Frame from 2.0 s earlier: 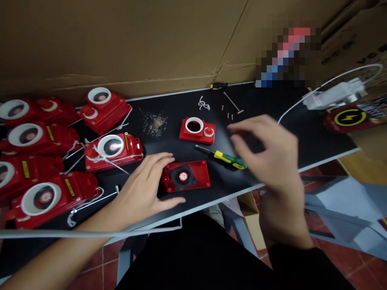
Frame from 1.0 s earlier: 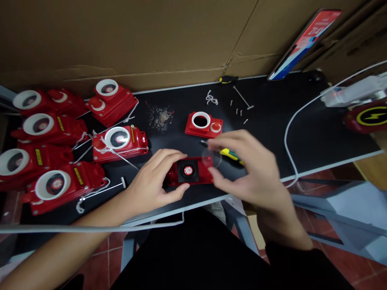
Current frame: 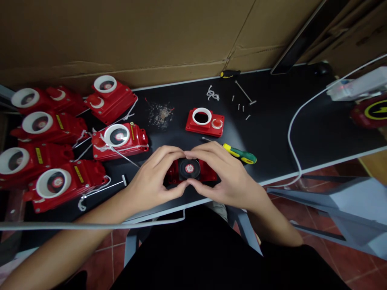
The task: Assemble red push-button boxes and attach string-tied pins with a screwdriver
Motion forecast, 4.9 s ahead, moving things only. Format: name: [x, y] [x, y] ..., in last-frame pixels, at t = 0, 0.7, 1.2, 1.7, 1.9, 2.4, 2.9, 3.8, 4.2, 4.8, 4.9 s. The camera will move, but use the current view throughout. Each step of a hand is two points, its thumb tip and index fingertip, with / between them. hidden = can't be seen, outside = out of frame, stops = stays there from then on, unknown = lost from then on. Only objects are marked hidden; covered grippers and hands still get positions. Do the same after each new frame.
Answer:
red box cover with white ring: [205, 122] [204, 121] [214, 104] [195, 159] [193, 159] [195, 159] [195, 160] [193, 158] stops
red push-button box base: [192, 170] [192, 167] [192, 159] [192, 166] [190, 166] [192, 166] [193, 166] [191, 163] stops
left hand: [186, 179]/[188, 158] [180, 179]/[186, 147] [181, 173]/[180, 142] [189, 186]/[175, 136] [184, 176]/[178, 142] [179, 170]/[189, 160] [178, 170]/[189, 160] [184, 176]/[184, 138] [179, 173]/[179, 138] [180, 171]/[185, 139] [180, 171]/[183, 139]
right hand: [188, 180]/[183, 158] [204, 134]/[205, 113] [216, 121]/[210, 98] [203, 172]/[184, 148] [201, 172]/[183, 149] [202, 172]/[186, 148] [200, 172]/[186, 150] [243, 161]/[235, 150] [215, 172]/[215, 153] [217, 169]/[211, 152] [218, 168]/[212, 152]

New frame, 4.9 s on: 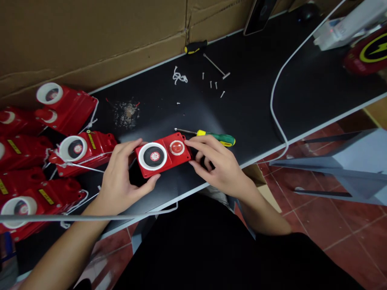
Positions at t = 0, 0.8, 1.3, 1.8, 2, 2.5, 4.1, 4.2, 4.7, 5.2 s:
green and yellow screwdriver: [210, 137] [210, 137] [210, 137] [210, 137] [210, 137] [210, 137] [281, 118] [269, 122] [231, 133] [216, 135]
small silver screw: [223, 94] [223, 94] [223, 94] [221, 94] [225, 99] [184, 157] [181, 159] stops
left hand: [157, 171]/[146, 139] [158, 173]/[147, 141] [157, 171]/[138, 136] [155, 171]/[134, 135] [157, 172]/[135, 135] [158, 172]/[141, 138] [158, 173]/[142, 140] [157, 173]/[143, 140] [155, 173]/[144, 140] [156, 172]/[145, 144]
right hand: [194, 160]/[181, 146] [193, 162]/[183, 145] [228, 106]/[219, 98] [221, 98]/[220, 98] [227, 100]/[222, 97] [190, 155]/[183, 159] [211, 151]/[214, 128] [208, 145]/[214, 118] [221, 140]/[236, 90] [221, 144]/[182, 114]

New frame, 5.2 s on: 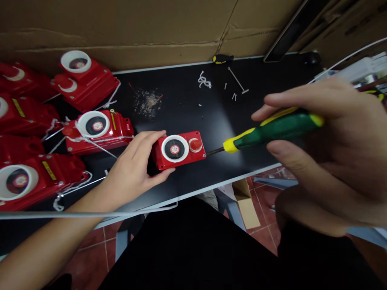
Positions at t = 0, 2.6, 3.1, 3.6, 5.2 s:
green and yellow screwdriver: [260, 135] [230, 135] [235, 136] hidden [228, 132]
right hand: [270, 144]/[247, 109] [228, 158]/[226, 130] [245, 160]/[237, 134] unknown

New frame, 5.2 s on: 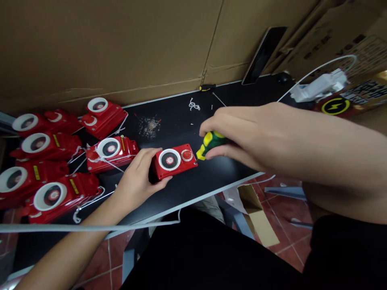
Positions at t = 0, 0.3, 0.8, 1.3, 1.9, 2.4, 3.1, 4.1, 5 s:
green and yellow screwdriver: [209, 144] [206, 155] [213, 150] [205, 140] [205, 149] [285, 126] [218, 139] stops
small silver screw: hidden hidden hidden hidden [221, 115] [221, 115] [221, 115] [186, 144] [185, 149]
right hand: [203, 151]/[204, 147] [205, 156]/[189, 157] [202, 167]/[204, 148] [202, 151]/[198, 134] [204, 157]/[195, 148] [277, 135]/[275, 98] [229, 118]/[229, 119] [187, 145]/[184, 146] [190, 150]/[184, 153]

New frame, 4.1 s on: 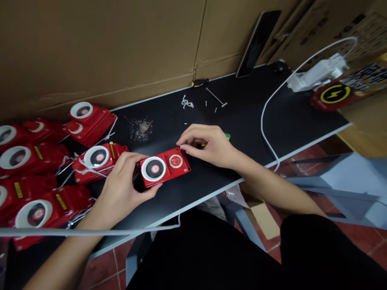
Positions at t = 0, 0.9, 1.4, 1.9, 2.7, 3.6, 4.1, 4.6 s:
green and yellow screwdriver: [220, 139] [220, 139] [205, 145] [248, 121] [210, 130] [199, 136] [177, 133] [164, 138]
right hand: [181, 148]/[178, 149] [184, 153]/[178, 157] [202, 148]/[186, 144] [243, 118]/[246, 111] [208, 129]/[212, 118] [206, 147]/[190, 138] [171, 149]/[194, 134] [159, 143]/[184, 125]

